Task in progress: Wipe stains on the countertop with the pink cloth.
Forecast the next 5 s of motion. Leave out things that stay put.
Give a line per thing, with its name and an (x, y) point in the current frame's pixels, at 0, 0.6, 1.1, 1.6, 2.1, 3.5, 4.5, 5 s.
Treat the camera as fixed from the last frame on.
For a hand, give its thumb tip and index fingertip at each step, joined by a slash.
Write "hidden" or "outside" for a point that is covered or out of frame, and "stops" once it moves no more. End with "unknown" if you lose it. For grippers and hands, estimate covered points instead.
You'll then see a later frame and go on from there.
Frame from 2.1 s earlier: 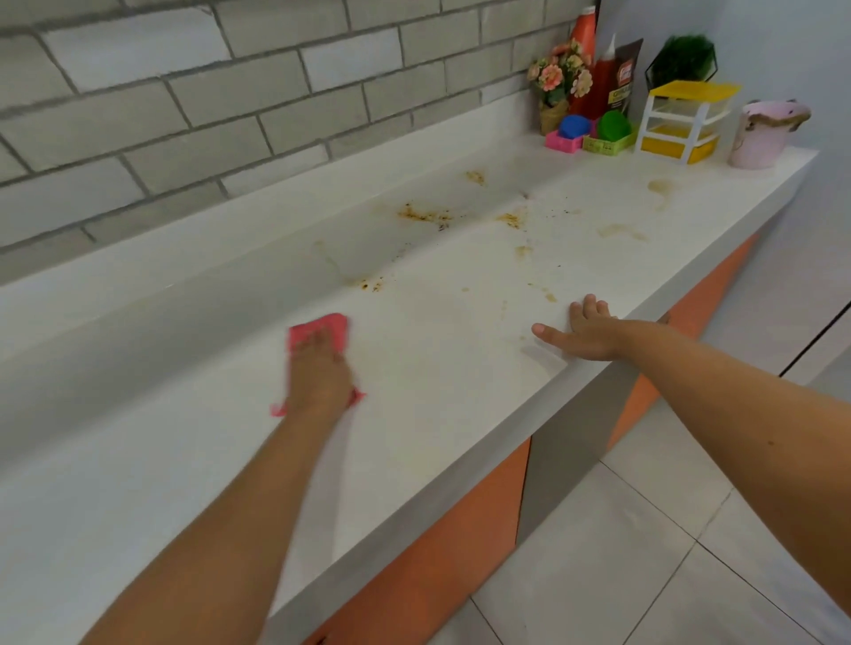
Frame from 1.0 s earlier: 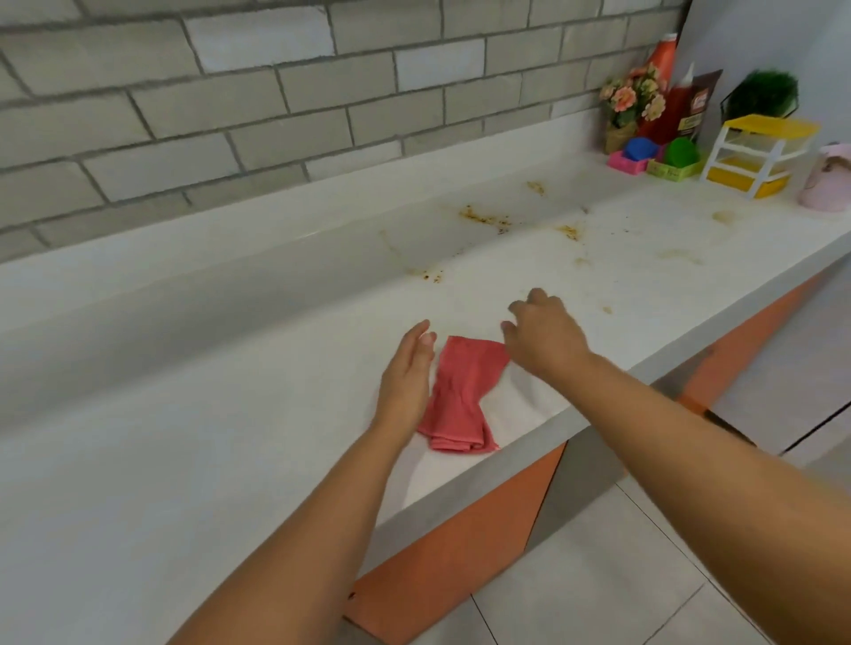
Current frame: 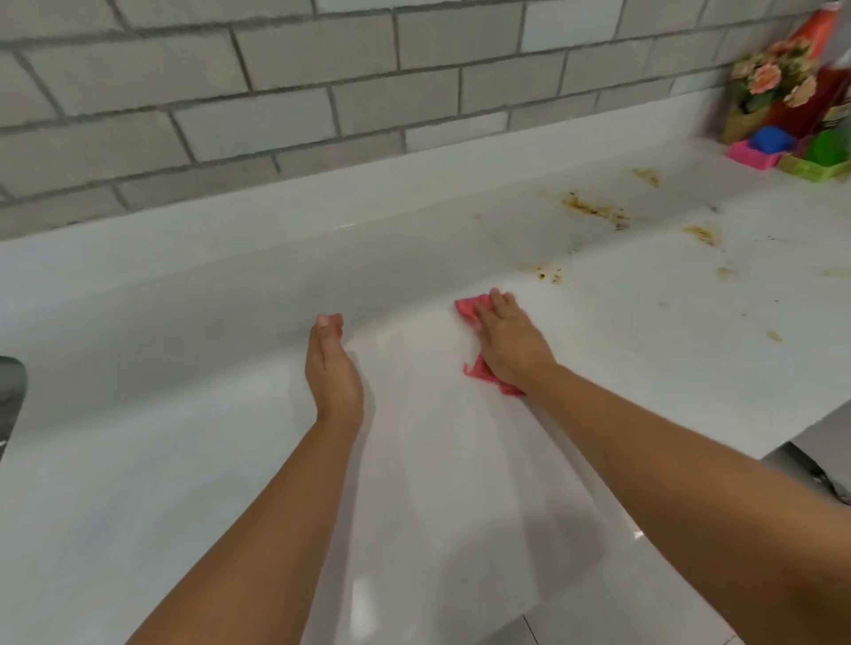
pink cloth: (489, 344) (489, 450) (586, 530) (695, 476) (674, 392) (560, 266) (550, 238) (546, 249)
left hand: (321, 322)/(344, 316) (294, 319)/(329, 319) (333, 379)/(375, 382) (548, 362)/(555, 362) (534, 295)/(529, 293) (466, 254)/(441, 245) (463, 250)/(440, 242) (420, 238)/(411, 244)
right hand: (461, 355)/(473, 300) (464, 434)/(442, 403) (548, 494)/(509, 455) (664, 437)/(630, 401) (639, 370)/(629, 328) (543, 251)/(545, 232) (531, 245)/(536, 207) (531, 237)/(519, 224)

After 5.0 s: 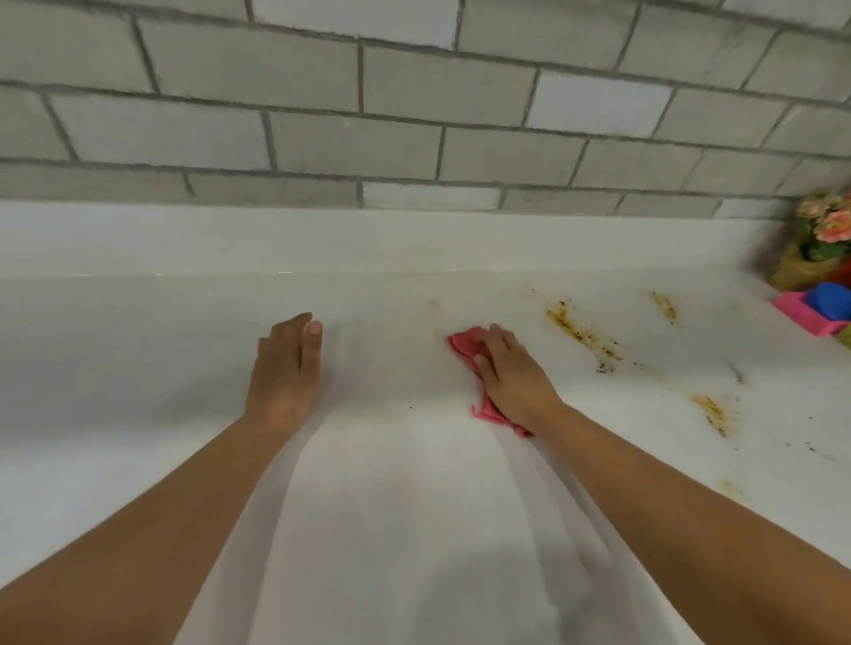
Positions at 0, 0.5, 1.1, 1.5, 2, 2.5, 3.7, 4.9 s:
pink cloth: (487, 378) (438, 315) (403, 309) (439, 419) (453, 294) (446, 306) (664, 599) outside
left hand: (311, 324)/(312, 324) (309, 327)/(307, 322) (308, 326)/(302, 318) (301, 325)/(302, 320) (305, 323)/(303, 313) (304, 323)/(307, 322) (412, 583)/(417, 526) outside/(469, 596)
right hand: (477, 352)/(471, 329) (430, 292)/(423, 274) (390, 292)/(381, 270) (412, 405)/(393, 389) (453, 270)/(449, 266) (433, 293)/(424, 275) (639, 553)/(613, 497) outside

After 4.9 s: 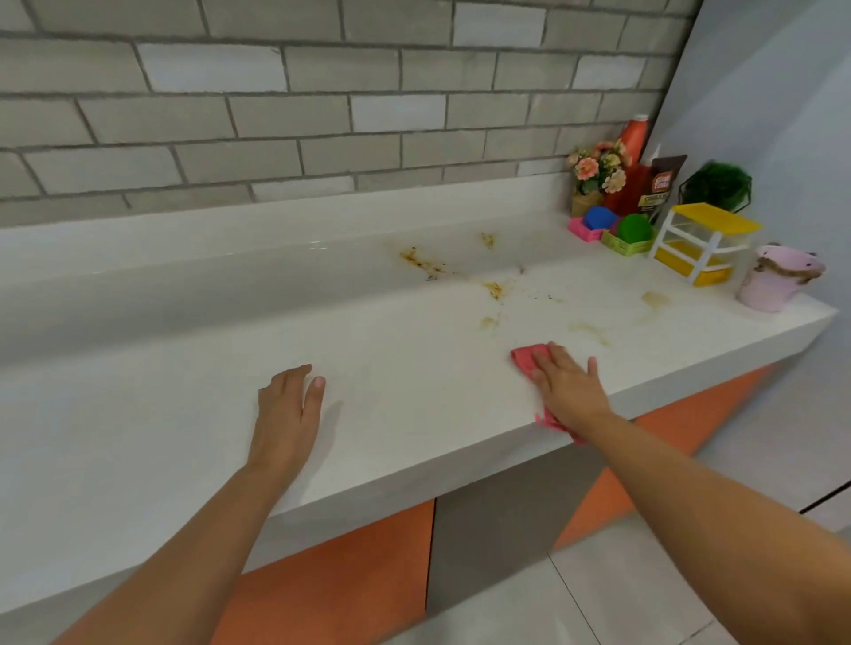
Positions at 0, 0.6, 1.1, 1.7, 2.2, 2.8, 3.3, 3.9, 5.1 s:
pink cloth: (548, 388) (583, 366) (543, 343) (502, 324) (495, 323) (546, 361) (637, 375) (686, 349) (624, 322)
left hand: (313, 379)/(309, 366) (434, 326)/(422, 325) (424, 324)/(418, 330) (425, 324)/(416, 323) (426, 321)/(416, 318) (418, 317)/(417, 320) (420, 318)/(419, 322) (461, 309)/(452, 312) (516, 298)/(500, 309)
right hand: (532, 391)/(528, 347) (573, 349)/(582, 328) (535, 332)/(521, 308) (495, 306)/(487, 291) (484, 308)/(478, 292) (532, 337)/(516, 323) (630, 351)/(633, 333) (687, 329)/(683, 316) (614, 323)/(604, 291)

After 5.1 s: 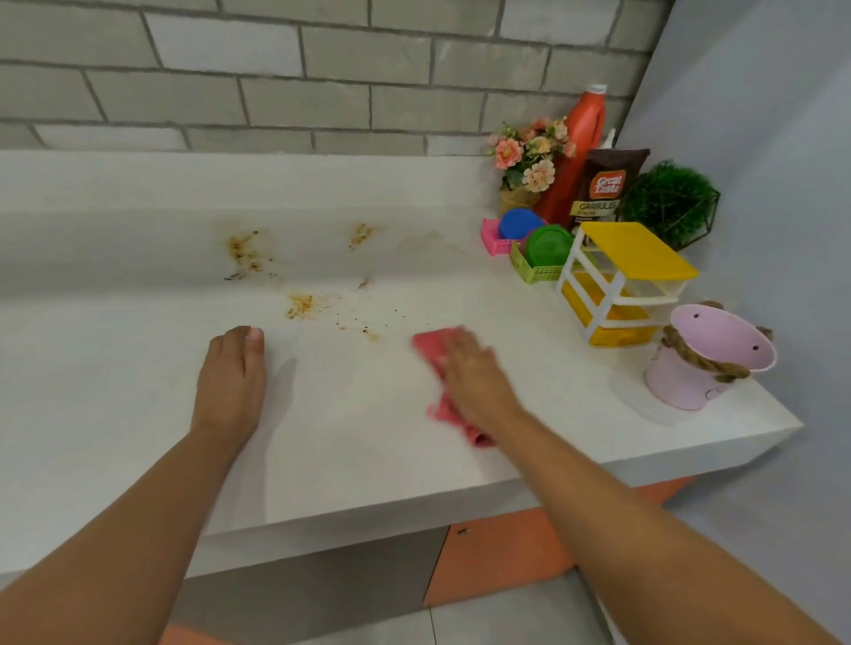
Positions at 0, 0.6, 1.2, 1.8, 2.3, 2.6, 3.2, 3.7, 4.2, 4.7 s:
pink cloth: (452, 384) (470, 376) (509, 333) (458, 300) (467, 312) (449, 266) (380, 319) (357, 340) (345, 337) (332, 301)
left hand: (250, 332)/(257, 339) (236, 329)/(255, 333) (243, 330)/(255, 329) (226, 298)/(221, 299) (229, 297)/(222, 304) (222, 281)/(215, 288) (220, 277)/(211, 282) (191, 270)/(203, 274) (203, 311)/(207, 310) (202, 315)/(215, 317)
right hand: (432, 384)/(439, 333) (468, 349)/(455, 329) (503, 317)/(531, 300) (444, 296)/(452, 260) (455, 305)/(469, 269) (435, 260)/(458, 233) (375, 308)/(353, 277) (357, 335)/(326, 302) (342, 329)/(307, 297) (323, 298)/(298, 270)

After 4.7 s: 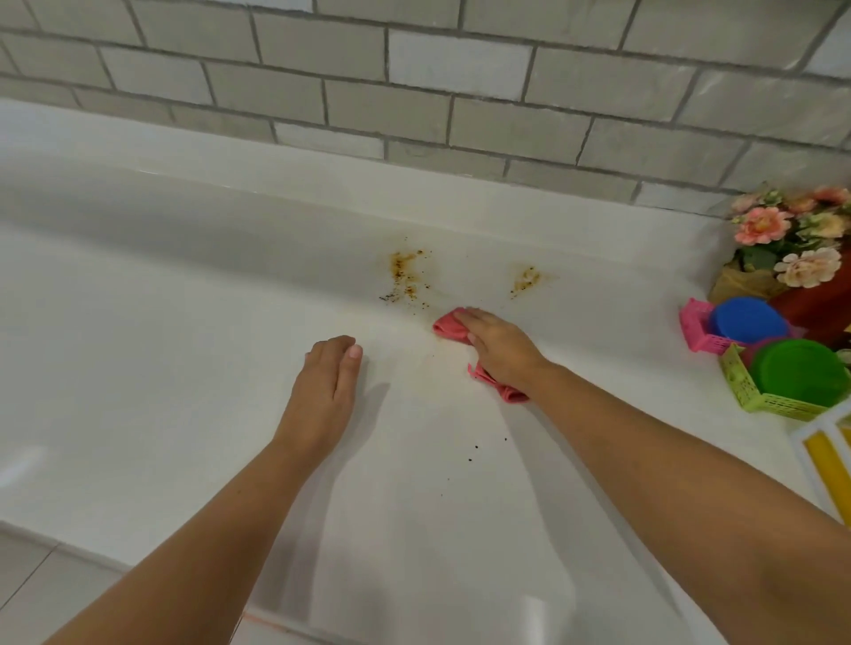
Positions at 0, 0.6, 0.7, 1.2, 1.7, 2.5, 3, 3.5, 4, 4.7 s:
pink cloth: (479, 354) (556, 371) (516, 391) (548, 445) (278, 632) (446, 506) (351, 546) (473, 415) (581, 309) (579, 281)
left hand: (352, 346)/(362, 346) (359, 346)/(363, 360) (354, 343)/(364, 347) (224, 413)/(248, 389) (155, 404)/(205, 387) (78, 437)/(140, 397) (172, 385)/(208, 371) (348, 290)/(356, 293) (350, 256)/(349, 262) (354, 256)/(356, 268)
right hand: (471, 348)/(453, 309) (553, 355)/(544, 326) (513, 379)/(503, 335) (535, 410)/(530, 381) (258, 564)/(237, 522) (425, 458)/(412, 426) (335, 494)/(316, 452) (438, 403)/(457, 352) (579, 284)/(596, 274) (584, 261)/(588, 253)

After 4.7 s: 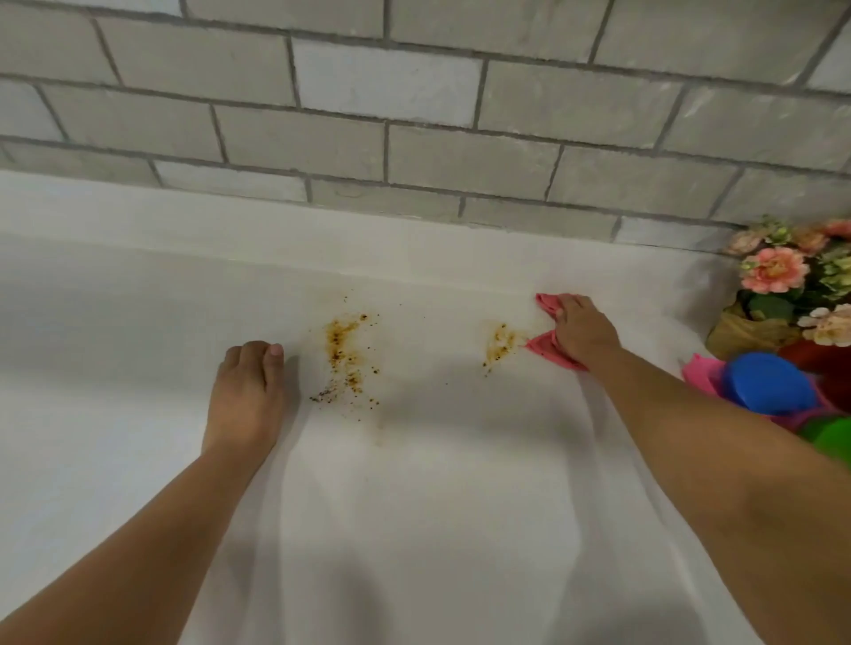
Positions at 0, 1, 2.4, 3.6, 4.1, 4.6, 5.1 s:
pink cloth: (558, 334) (472, 455) (458, 357) (353, 554) (300, 566) outside outside
left hand: (268, 346)/(275, 357) (270, 347)/(277, 358) (270, 346)/(278, 359) (204, 346)/(221, 332) outside outside unknown
right hand: (563, 311)/(564, 298) (463, 421)/(440, 392) (452, 332)/(440, 316) (330, 503)/(293, 465) (283, 516)/(275, 469) outside/(270, 588) unknown

